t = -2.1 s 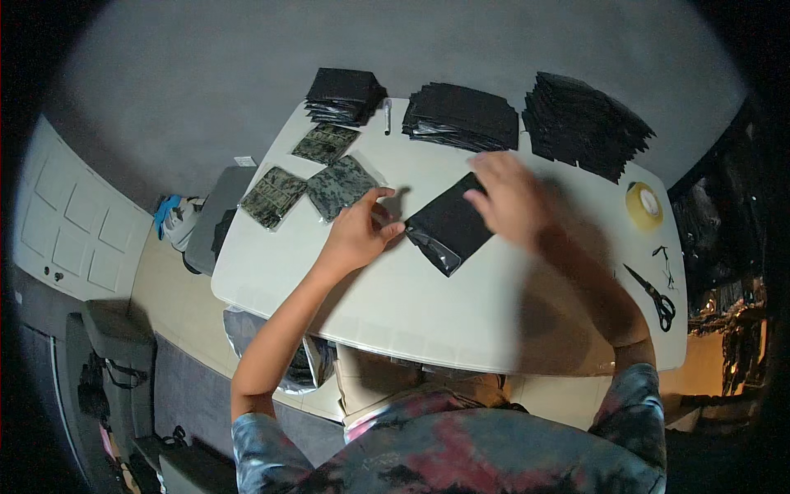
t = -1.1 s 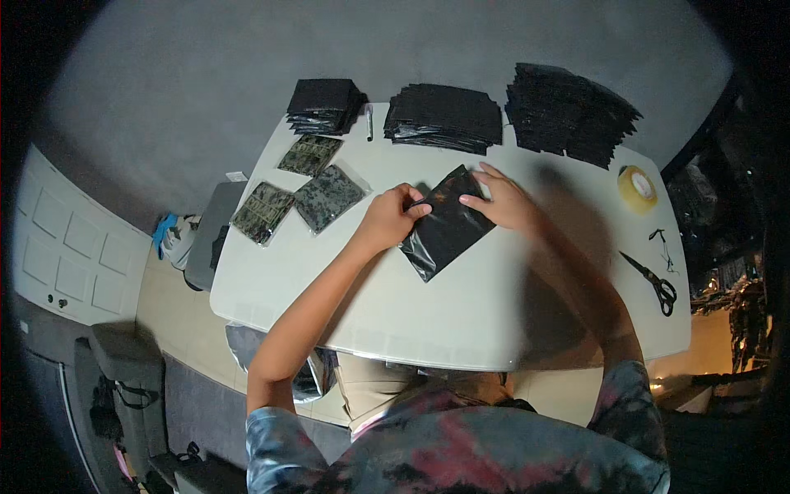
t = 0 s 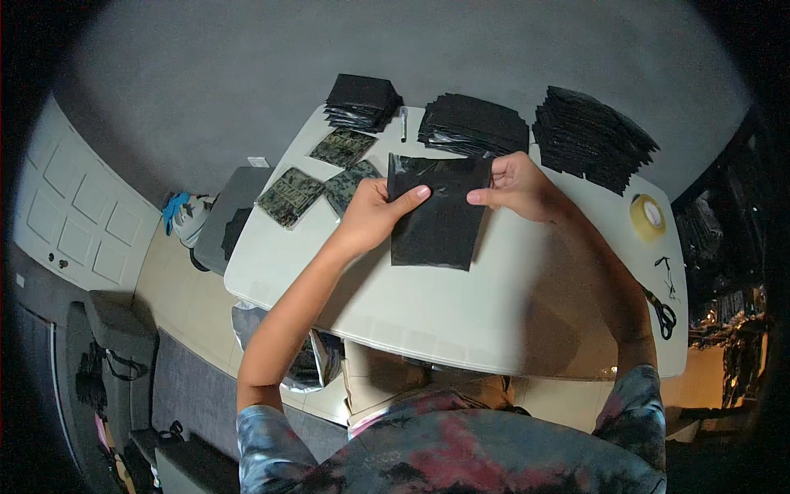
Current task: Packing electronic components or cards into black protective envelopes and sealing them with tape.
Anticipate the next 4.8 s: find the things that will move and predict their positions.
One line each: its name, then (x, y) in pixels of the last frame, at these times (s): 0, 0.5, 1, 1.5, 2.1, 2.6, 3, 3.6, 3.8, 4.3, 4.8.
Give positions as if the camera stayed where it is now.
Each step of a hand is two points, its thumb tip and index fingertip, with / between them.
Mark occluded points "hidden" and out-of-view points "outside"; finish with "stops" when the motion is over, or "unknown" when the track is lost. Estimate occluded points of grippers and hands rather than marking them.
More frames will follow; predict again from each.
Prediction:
black plastic envelope: (436, 210) (446, 247) (458, 253) (458, 237) (463, 234) (453, 232) (454, 234) (459, 235) (456, 236) (459, 233) (464, 222)
left hand: (428, 190)/(427, 198) (411, 223)/(396, 214) (430, 219)/(389, 222) (418, 268)/(439, 263) (442, 256)/(453, 212) (436, 246)/(440, 208) (438, 249)/(443, 215) (439, 244)/(442, 218) (433, 242)/(438, 218) (429, 237)/(440, 216) (450, 232)/(442, 181)
right hand: (467, 201)/(474, 196) (491, 229)/(504, 223) (493, 214)/(516, 213) (501, 270)/(485, 261) (483, 263)/(489, 262) (452, 246)/(457, 200) (450, 249)/(454, 210) (467, 240)/(462, 204) (466, 241)/(459, 206) (466, 276)/(467, 260) (488, 213)/(488, 207)

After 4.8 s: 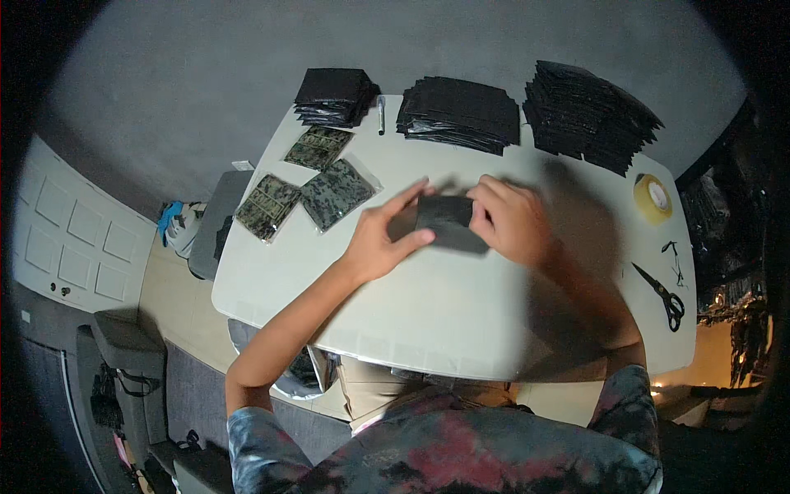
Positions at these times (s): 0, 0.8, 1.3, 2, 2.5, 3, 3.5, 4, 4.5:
black plastic envelope: (449, 221) (438, 240) (444, 251) (447, 252) (447, 249) (446, 248) (442, 248) (452, 255) (458, 253)
strip of clear tape: hidden hidden hidden hidden hidden (252, 318) (359, 298) (463, 252) (458, 243)
left hand: (434, 234)/(422, 177) (436, 283)/(440, 266) (428, 260)/(428, 226) (435, 261)/(442, 224) (251, 356)/(266, 346) (239, 321)/(254, 322) (352, 296)/(342, 291) (456, 239)/(453, 244) (445, 226)/(444, 233)
right hand: (476, 209)/(476, 201) (486, 238)/(469, 237) (455, 266)/(463, 219) (461, 281)/(460, 224) (468, 276)/(459, 220) (465, 275)/(461, 217) (465, 274)/(461, 215) (455, 282)/(472, 201) (499, 215)/(504, 186)

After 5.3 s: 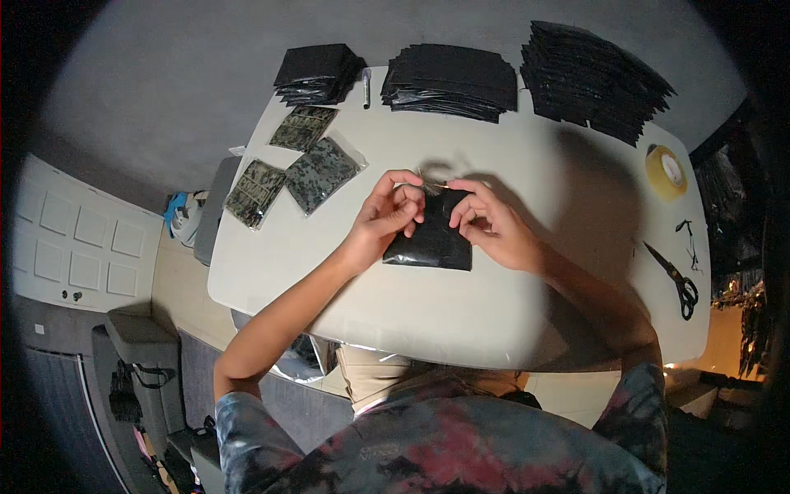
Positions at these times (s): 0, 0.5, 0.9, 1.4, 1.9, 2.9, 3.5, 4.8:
strip of clear tape: (433, 186) (443, 200) (444, 199) (457, 191) (446, 209) (443, 213) (445, 213) (436, 224)
left hand: (413, 205)/(418, 179) (429, 236)/(432, 203) (441, 238)/(436, 207) (439, 238)/(443, 192) (434, 238)/(440, 208) (433, 244)/(436, 190) (427, 229)/(435, 209) (411, 240)/(423, 222)
right hand: (462, 231)/(449, 186) (457, 238)/(451, 188) (456, 206)/(455, 202) (479, 201)/(483, 192) (458, 211)/(453, 212) (457, 207)/(452, 210) (451, 213)/(451, 215) (465, 244)/(446, 223)

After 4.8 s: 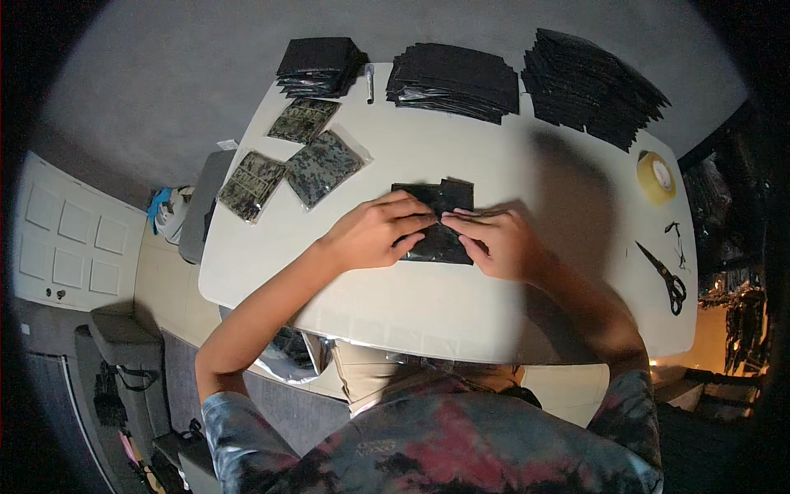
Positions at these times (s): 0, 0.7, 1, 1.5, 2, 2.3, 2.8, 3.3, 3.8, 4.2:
black plastic envelope: (433, 225) (430, 221) (442, 214) (430, 265) (435, 263) (435, 261) (499, 231) (486, 233) (566, 154) (609, 53)
left hand: (414, 236)/(426, 219) (395, 263)/(399, 240) (392, 215)/(396, 206) (406, 256)/(412, 229) (404, 278)/(413, 245) (409, 249)/(401, 223) (469, 195)/(468, 167) (515, 158)/(512, 155) (516, 144)/(520, 145) (524, 145)/(527, 149)
right hand: (467, 241)/(449, 220) (486, 236)/(464, 223) (492, 223)/(488, 212) (441, 273)/(440, 238) (426, 300)/(425, 242) (420, 301)/(425, 243) (538, 227)/(512, 177) (513, 243)/(509, 237) (598, 127)/(592, 114) (612, 44)/(611, 34)

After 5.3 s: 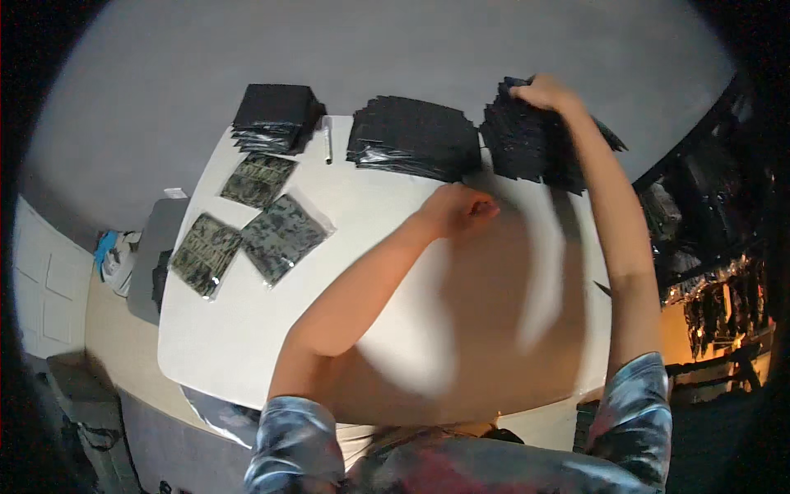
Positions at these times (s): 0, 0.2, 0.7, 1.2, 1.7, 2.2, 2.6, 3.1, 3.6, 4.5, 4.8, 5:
roll of yellowish tape: (597, 212) (597, 212) (597, 212) (597, 212) (607, 214) (646, 237) (621, 233) stops
camouflage item in clear sleeve: (284, 238) (284, 238) (284, 238) (284, 238) (284, 238) (284, 238) (284, 238) (312, 225) (350, 279) (336, 288) (321, 293) (319, 286)
left hand: (490, 212)/(486, 211) (480, 215)/(476, 213) (467, 217)/(474, 211) (478, 217)/(478, 211) (480, 214)/(485, 209) (504, 210)/(503, 203) (394, 231)/(396, 216) (291, 248)/(282, 245) (310, 233)/(311, 210) (353, 164)/(363, 147) (398, 144)/(403, 130) (387, 148)/(386, 139)
right hand: (507, 94)/(523, 91) (512, 95)/(523, 86) (468, 111)/(467, 95) (470, 80)/(472, 87) (594, 218)/(606, 209) (645, 252)/(647, 238) (445, 268)/(436, 245) (426, 274)/(413, 262) (428, 279)/(429, 267) (321, 305)/(302, 265) (312, 311)/(296, 271) (305, 313)/(283, 271)

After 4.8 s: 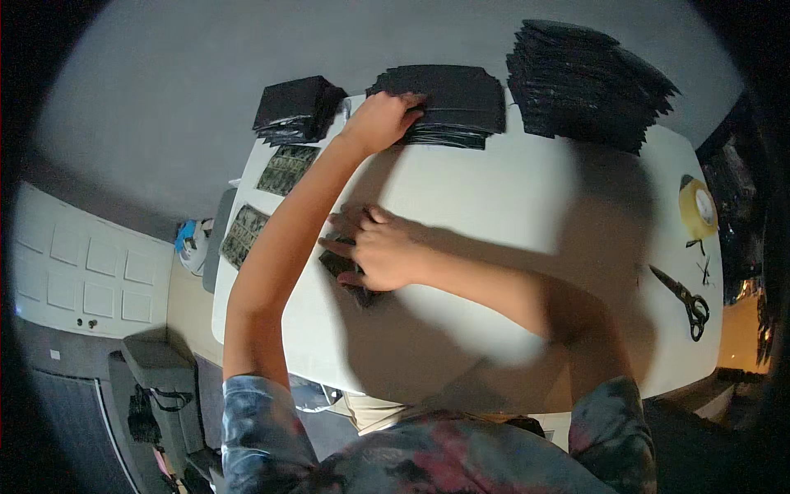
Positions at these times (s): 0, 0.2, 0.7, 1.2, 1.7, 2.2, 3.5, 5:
camouflage item in clear sleeve: (354, 263) (353, 257) (430, 234) (498, 201) (498, 201) (498, 201) (486, 193) (484, 190)
black plastic envelope: (438, 94) (440, 90) (350, 137) (368, 260) (373, 241) (372, 242) (363, 242) (363, 243)
left hand: (421, 108)/(426, 93) (414, 114)/(414, 104) (325, 173)/(326, 154) (348, 238)/(369, 221) (353, 242)/(355, 211) (370, 253)/(348, 207) (464, 222)/(453, 214) (401, 249)/(403, 235)
right hand: (344, 280)/(333, 243) (339, 282)/(321, 243) (419, 260)/(378, 242) (426, 234)/(434, 218) (362, 256)/(362, 207) (381, 273)/(393, 202) (502, 236)/(498, 202) (511, 200)/(506, 182)

